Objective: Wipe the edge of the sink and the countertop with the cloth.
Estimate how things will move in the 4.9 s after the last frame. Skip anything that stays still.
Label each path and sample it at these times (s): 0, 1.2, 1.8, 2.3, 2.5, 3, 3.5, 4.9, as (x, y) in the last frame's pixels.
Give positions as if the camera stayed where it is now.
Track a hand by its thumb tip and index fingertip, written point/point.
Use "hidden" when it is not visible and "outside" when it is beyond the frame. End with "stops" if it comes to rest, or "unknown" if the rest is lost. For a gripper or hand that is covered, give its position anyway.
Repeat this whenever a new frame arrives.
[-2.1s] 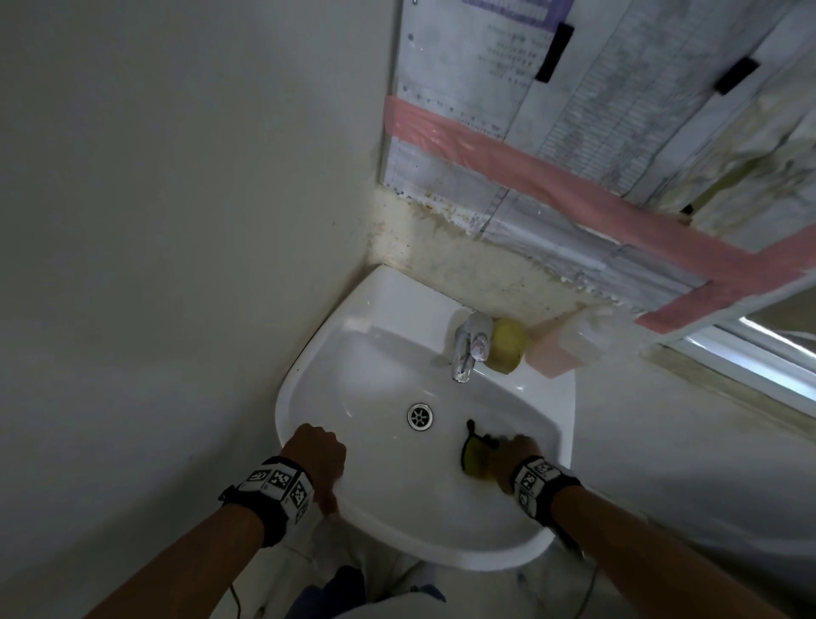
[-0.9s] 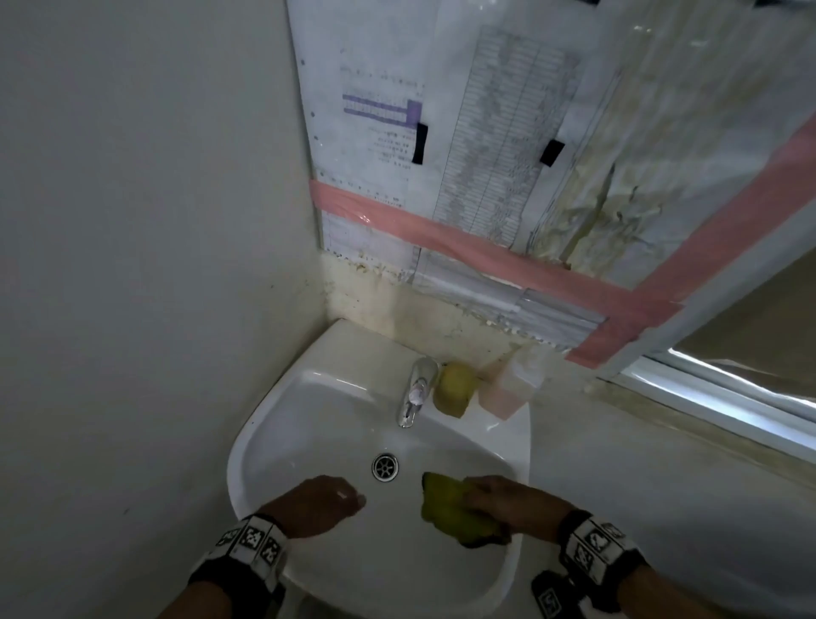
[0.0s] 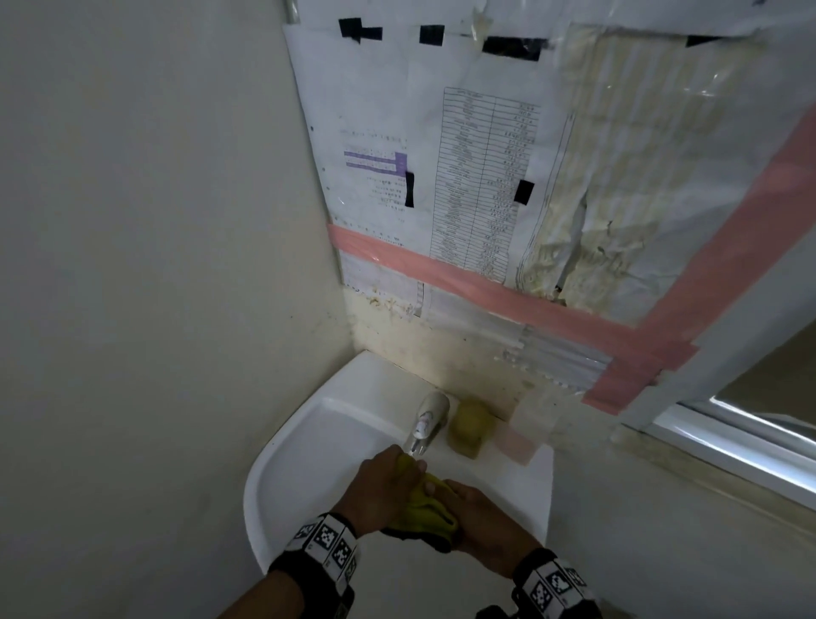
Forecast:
yellow cloth with black trim: (423, 509) (359, 490) (354, 475) (337, 424) (318, 381) (340, 383) (353, 397) (373, 384)
left hand: (422, 462)/(405, 479) (352, 447)/(340, 471) (351, 429)/(340, 451) (334, 391)/(327, 401) (331, 388)/(311, 370) (335, 411)/(333, 380) (351, 449)/(354, 394) (353, 415)/(380, 375)
right hand: (426, 483)/(426, 503) (381, 466)/(372, 483) (376, 450)/(369, 469) (394, 454)/(384, 468) (415, 472)/(405, 480) (458, 483)/(445, 493) (472, 480)/(457, 494) (483, 468)/(454, 484)

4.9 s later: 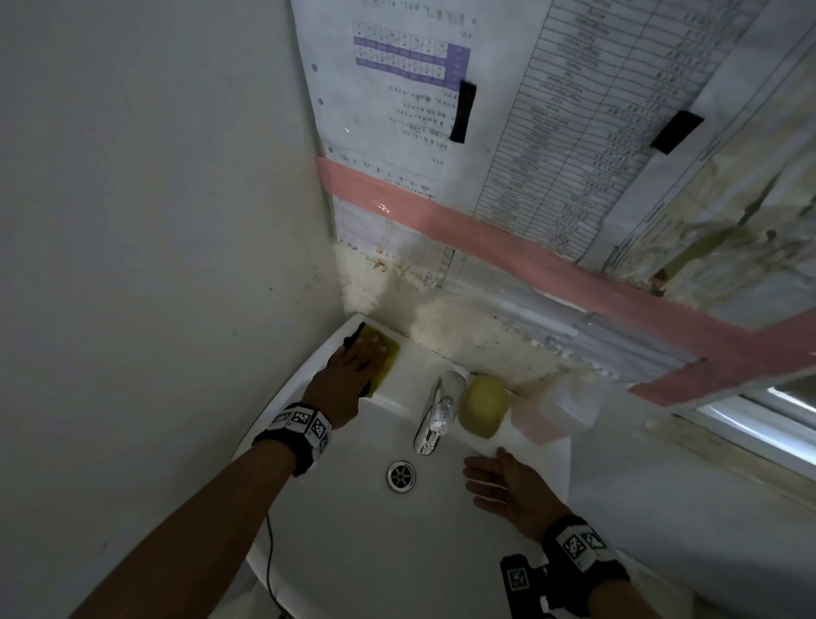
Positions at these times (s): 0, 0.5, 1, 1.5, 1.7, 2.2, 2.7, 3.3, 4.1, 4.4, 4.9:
yellow cloth with black trim: (371, 356) (385, 348) (389, 357) (394, 355) (394, 353) (398, 369) (405, 386) (409, 390) (362, 357) (345, 373) (417, 378)
left hand: (348, 390)/(380, 346) (365, 376)/(395, 335) (363, 389)/(398, 344) (371, 383)/(402, 341) (371, 382)/(401, 340) (373, 401)/(407, 357) (378, 427)/(417, 378) (379, 431)/(420, 386) (338, 394)/(373, 352) (332, 420)/(351, 367) (400, 428)/(428, 373)
right hand: (498, 450)/(467, 467) (499, 443)/(480, 472) (486, 454)/(471, 471) (473, 464)/(511, 440) (468, 467)/(508, 439) (466, 469)/(509, 439) (464, 473)/(509, 439) (466, 477)/(509, 439) (471, 479)/(510, 438) stops

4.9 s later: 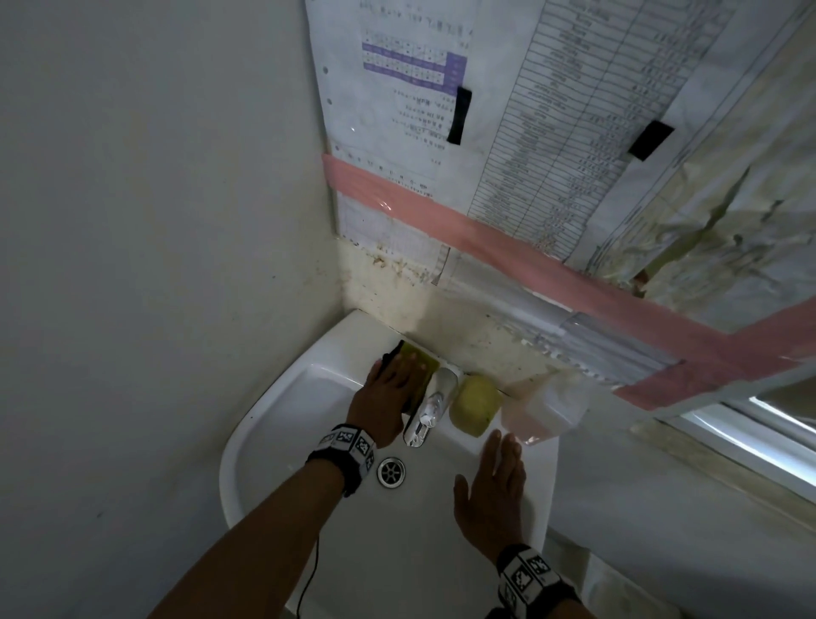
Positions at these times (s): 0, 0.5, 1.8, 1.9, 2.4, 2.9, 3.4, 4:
yellow cloth with black trim: (411, 374) (340, 355) (371, 414) (378, 405) (455, 442) (404, 434) (319, 414) (341, 427)
translucent pump bottle of pink soap: (547, 407) (547, 407) (536, 419) (539, 421) (519, 375) (430, 357) (406, 308) (420, 333)
left hand: (391, 423)/(422, 370) (325, 399)/(345, 349) (354, 421)/(367, 398) (360, 405)/(373, 383) (426, 404)/(451, 393) (376, 389)/(396, 382) (295, 391)/(317, 381) (322, 403)/(334, 398)
right hand: (459, 478)/(499, 437) (463, 479)/(500, 436) (520, 433)/(552, 412) (520, 435)/(556, 415) (511, 397)/(532, 350) (411, 387)/(442, 335) (385, 328)/(421, 287) (404, 348)/(429, 328)

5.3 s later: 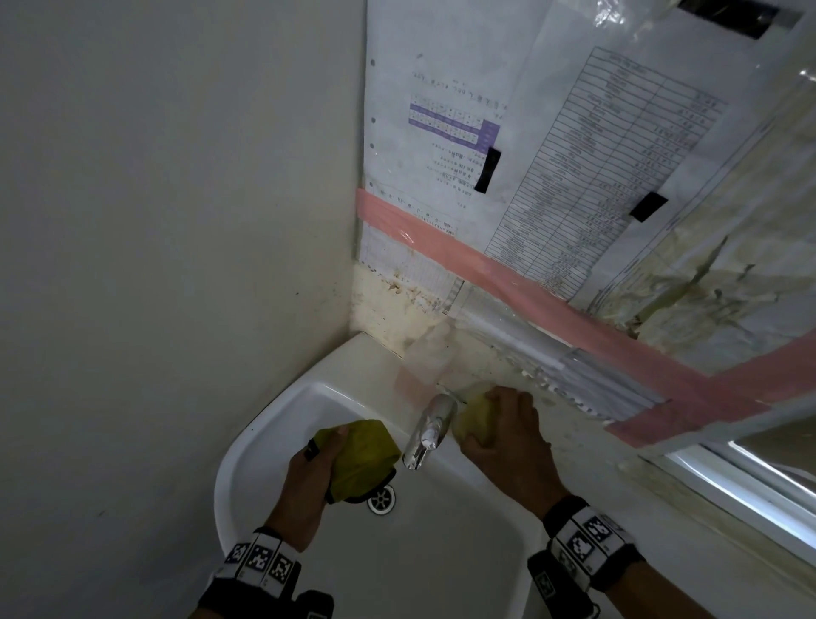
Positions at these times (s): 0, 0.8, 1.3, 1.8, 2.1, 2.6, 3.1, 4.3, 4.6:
yellow cloth with black trim: (360, 459) (332, 453) (328, 459) (328, 456) (357, 482) (446, 525) (492, 435) (479, 442) (478, 445)
rounded yellow sponge: (477, 419) (357, 375) (374, 368) (373, 366) (380, 375) stops
left hand: (344, 431)/(353, 429) (323, 425)/(330, 428) (318, 432)/(327, 434) (318, 432)/(327, 430) (344, 456)/(355, 454) (448, 492)/(446, 493) (449, 447)/(410, 427) (447, 439)/(430, 443) (445, 438)/(429, 442)
right hand: (465, 442)/(488, 400) (353, 396)/(352, 359) (374, 391)/(367, 358) (350, 392)/(357, 371) (363, 466)/(356, 425) (445, 549)/(445, 487) (491, 445)/(487, 447) (472, 507)/(460, 440) (460, 487)/(459, 435)

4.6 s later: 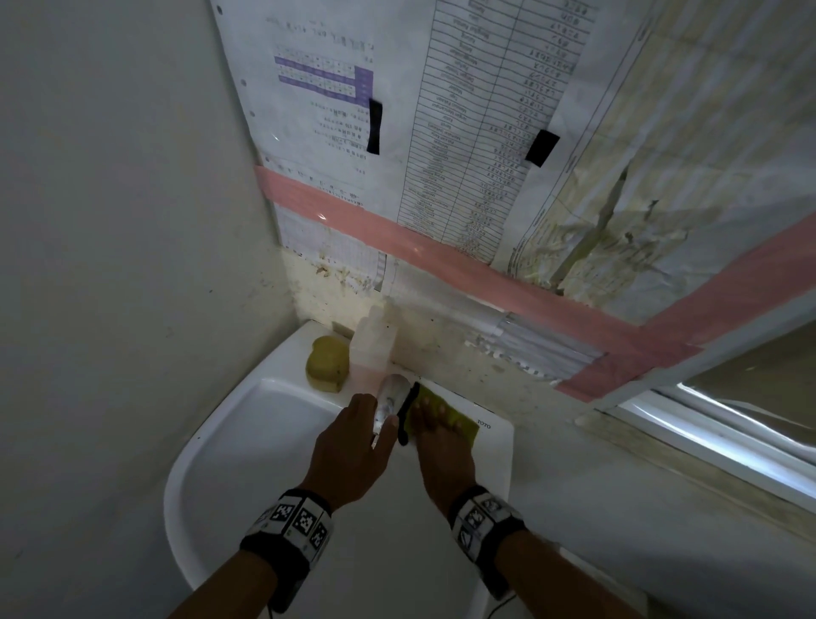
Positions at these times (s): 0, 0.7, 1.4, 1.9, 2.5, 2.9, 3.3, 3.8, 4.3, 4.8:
yellow cloth with black trim: (440, 420) (435, 437) (442, 444) (452, 448) (471, 456) (484, 433) (487, 436) (486, 512) (494, 443) (471, 424)
right hand: (425, 464)/(420, 412) (437, 504)/(421, 448) (454, 485)/(426, 436) (452, 486)/(431, 448) (472, 469)/(451, 450) (481, 457)/(468, 433) (484, 460)/(472, 437) (491, 544)/(468, 504) (503, 464)/(494, 431) (463, 451)/(455, 420)

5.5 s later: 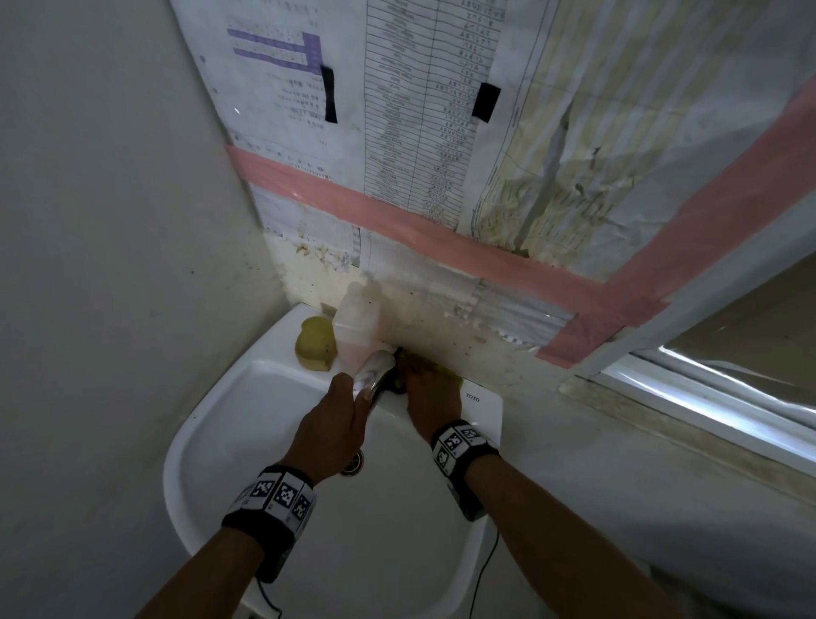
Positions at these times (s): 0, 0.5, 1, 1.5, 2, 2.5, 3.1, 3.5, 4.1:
yellow cloth with black trim: (425, 373) (470, 400) (476, 474) (458, 473) (443, 459) (440, 462) (432, 374) (375, 362) (358, 370)
left hand: (370, 393)/(353, 403) (368, 395)/(351, 403) (367, 396)/(351, 405) (377, 408)/(363, 374) (422, 466)/(426, 430) (410, 439)/(408, 441) (359, 393)/(349, 385) (355, 390)/(362, 397) (334, 388)/(357, 395)
right hand: (414, 397)/(404, 368) (472, 438)/(459, 399) (482, 494)/(459, 467) (466, 444)/(448, 441) (453, 442)/(430, 451) (462, 411)/(437, 401) (435, 365)/(434, 363) (393, 396)/(375, 357) (390, 391)/(356, 365)

